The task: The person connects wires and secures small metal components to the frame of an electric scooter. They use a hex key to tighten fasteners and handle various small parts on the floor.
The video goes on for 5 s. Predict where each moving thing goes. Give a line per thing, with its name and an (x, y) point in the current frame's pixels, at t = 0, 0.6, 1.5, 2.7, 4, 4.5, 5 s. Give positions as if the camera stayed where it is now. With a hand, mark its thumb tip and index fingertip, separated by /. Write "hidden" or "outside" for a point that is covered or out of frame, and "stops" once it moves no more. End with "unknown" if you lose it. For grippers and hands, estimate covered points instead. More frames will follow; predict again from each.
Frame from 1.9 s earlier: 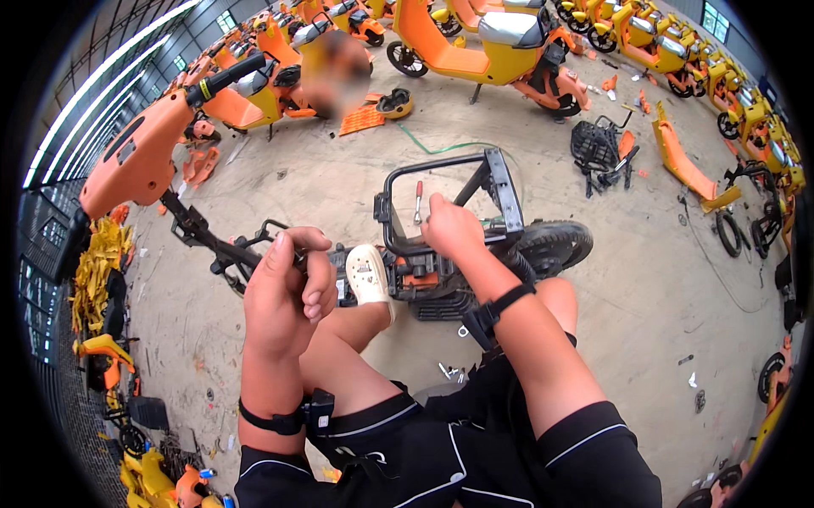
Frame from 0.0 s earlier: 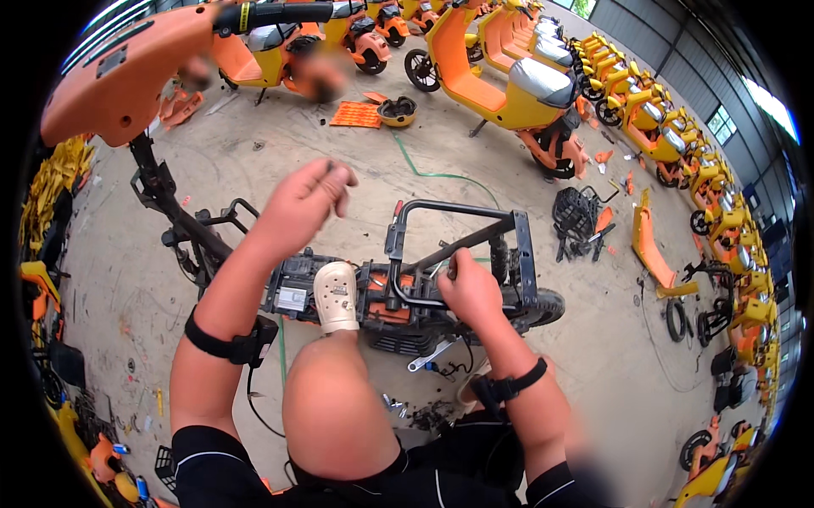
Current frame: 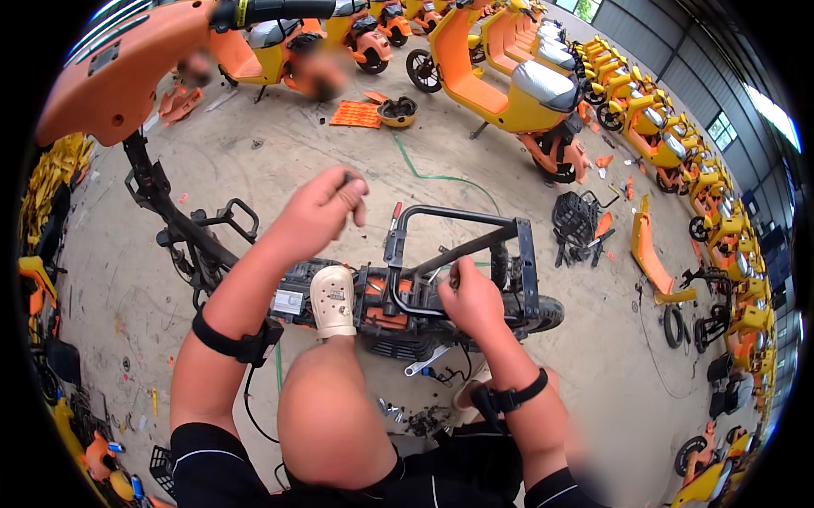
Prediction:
black ring wrench: (454, 277) (434, 213) (420, 229) (418, 209) (415, 203) (414, 212) (415, 205)
steel hex bit: (346, 179) (370, 201) hidden hidden hidden hidden hidden
small dark screw: hidden hidden (399, 190) (397, 227) (396, 225) (393, 232) hidden
left hand: (355, 179)/(360, 194) (365, 171)/(387, 176) (389, 177)/(400, 181) (389, 228)/(393, 226) (395, 238)/(396, 229) stops
right hand: (446, 281)/(457, 275) (416, 171)/(415, 171) (409, 180)/(405, 185) (398, 220)/(405, 218) (386, 213)/(400, 211) (393, 227)/(396, 221) (389, 222)/(400, 214)

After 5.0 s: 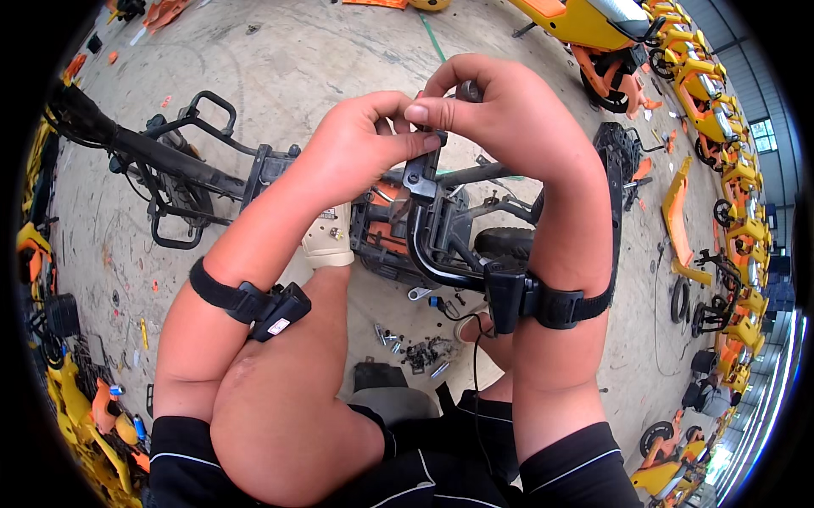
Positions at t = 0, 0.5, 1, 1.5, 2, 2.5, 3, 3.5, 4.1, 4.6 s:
right hand: (418, 116)/(438, 105) (426, 131)/(433, 115) (421, 129)/(432, 109) (423, 130)/(438, 116) (421, 138)/(425, 114) (420, 140)/(443, 116) (422, 139)/(424, 117) (414, 137)/(437, 116) (420, 132)/(424, 120) (416, 134)/(436, 112)

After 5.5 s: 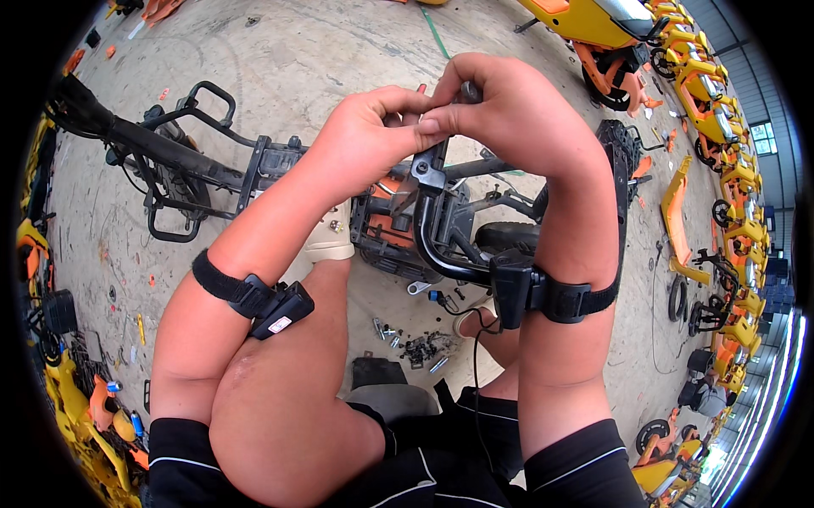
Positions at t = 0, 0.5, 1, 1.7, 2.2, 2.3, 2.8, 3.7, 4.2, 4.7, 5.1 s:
black ring wrench: (471, 93) (475, 96) (471, 97) (471, 103) (470, 100) (467, 102) (470, 103) (468, 107) stops
left hand: (438, 132)/(437, 120) (436, 134)/(433, 117) (437, 136)/(441, 126) (435, 140)/(443, 132) (431, 142)/(443, 134) (432, 142)/(443, 135) (444, 146)/(451, 130) (448, 149)/(457, 139) (449, 147)/(459, 137) (447, 151)/(454, 143) (446, 153)/(453, 144)
right hand: (435, 124)/(449, 105) (433, 130)/(435, 108) (434, 126)/(437, 110) (432, 128)/(432, 113) (430, 126)/(434, 113) (429, 129)/(438, 114) (436, 132)/(444, 112) (432, 129)/(441, 115) (431, 129)/(457, 113) stops

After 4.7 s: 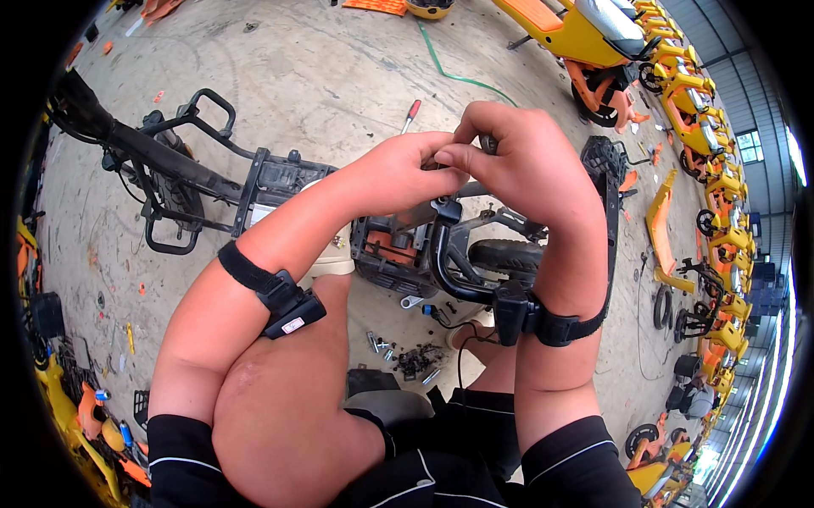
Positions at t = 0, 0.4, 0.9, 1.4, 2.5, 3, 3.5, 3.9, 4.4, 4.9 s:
black ring wrench: (488, 145) (484, 147) (486, 146) (493, 148) (488, 148) (499, 159) (509, 170) (492, 161) (488, 150) (500, 135)
steel hex bit: hidden hidden hidden hidden hidden hidden hidden hidden (413, 111) (403, 85)
left hand: (458, 179)/(463, 170) (457, 181)/(462, 171) (456, 181)/(463, 171) (461, 180)/(467, 171) (460, 179)/(470, 168) (461, 179)/(471, 168) (460, 175)/(468, 165) (455, 176)/(461, 161) (419, 90)/(428, 49) (382, 57)/(394, 39)
right hand: (456, 156)/(471, 145) (450, 154)/(473, 141) (451, 156)/(470, 145) (459, 161)/(465, 147) (460, 157)/(465, 146) (477, 101)/(476, 114) (489, 96)/(470, 100) (480, 91)/(463, 93) (485, 80)/(472, 82) (453, 84)/(446, 82)

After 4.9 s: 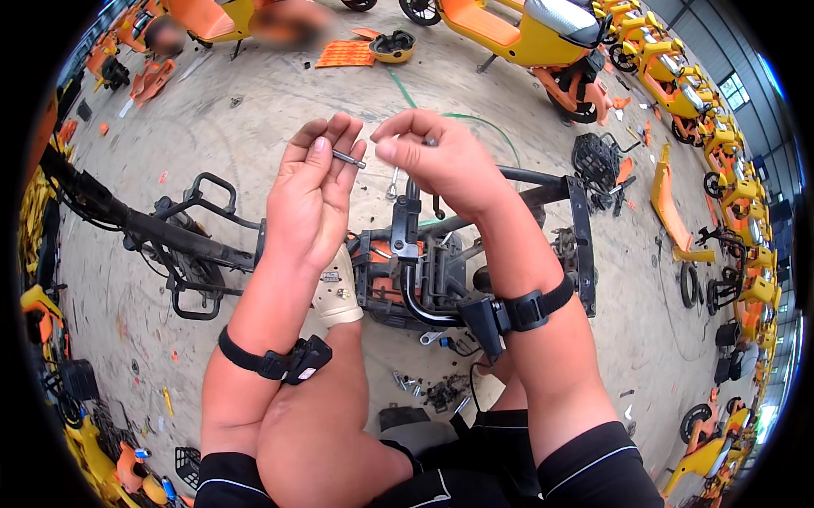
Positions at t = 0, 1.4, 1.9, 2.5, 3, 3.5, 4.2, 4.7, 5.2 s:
black ring wrench: (434, 178) (434, 161) (432, 165) (436, 164) (441, 168) (460, 183) (442, 179) (440, 186) (455, 202)
steel hex bit: (346, 157) (383, 183) (388, 176) (395, 173) (406, 180) (410, 181) (404, 185) stops
left hand: (322, 139)/(329, 121) (391, 186)/(394, 168) (392, 187)/(394, 169) (394, 189)/(397, 171) (408, 202)/(400, 167) (414, 198)/(407, 183) (396, 197)/(408, 194) (410, 199)/(414, 187) (400, 193)/(414, 183)
right hand: (378, 149)/(380, 144) (387, 181)/(395, 172) (387, 188)/(391, 177) (392, 189)/(395, 175) (400, 195)/(412, 183) (482, 74)/(413, 129) (455, 84)/(405, 131) (421, 131)/(409, 130) (416, 126)/(407, 133)

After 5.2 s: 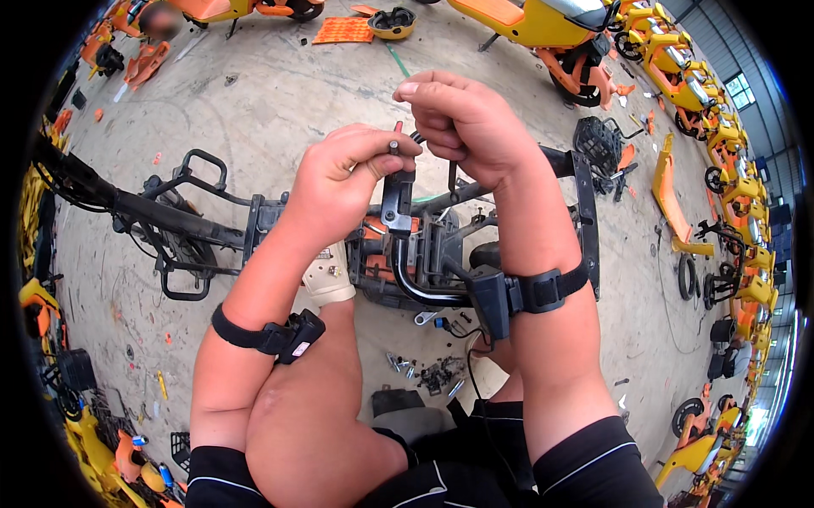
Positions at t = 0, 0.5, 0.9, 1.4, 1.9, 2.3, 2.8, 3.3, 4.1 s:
black ring wrench: (453, 171) (453, 171) (460, 162) (457, 169) (454, 164) (453, 172) (453, 183) (452, 196) (442, 201)
steel hex bit: (394, 150) (394, 142) (398, 149) (400, 139) (406, 141) (427, 140) (434, 139) (429, 147) (415, 158)
left hand: (393, 161)/(408, 150) (396, 156)/(400, 139) (400, 155)/(413, 144) (399, 158)/(408, 145) (398, 162)/(411, 151) (416, 160)/(430, 145) (422, 160)/(434, 142) (381, 148)/(401, 139) (386, 171)/(409, 167)
right hand: (411, 89)/(401, 97) (385, 116)/(384, 117) (396, 136)/(391, 136) (431, 107)/(409, 103) (420, 94)/(410, 90) (438, 56)/(434, 54) (436, 132)/(429, 118) (434, 119)/(432, 118) (421, 129)/(426, 130)

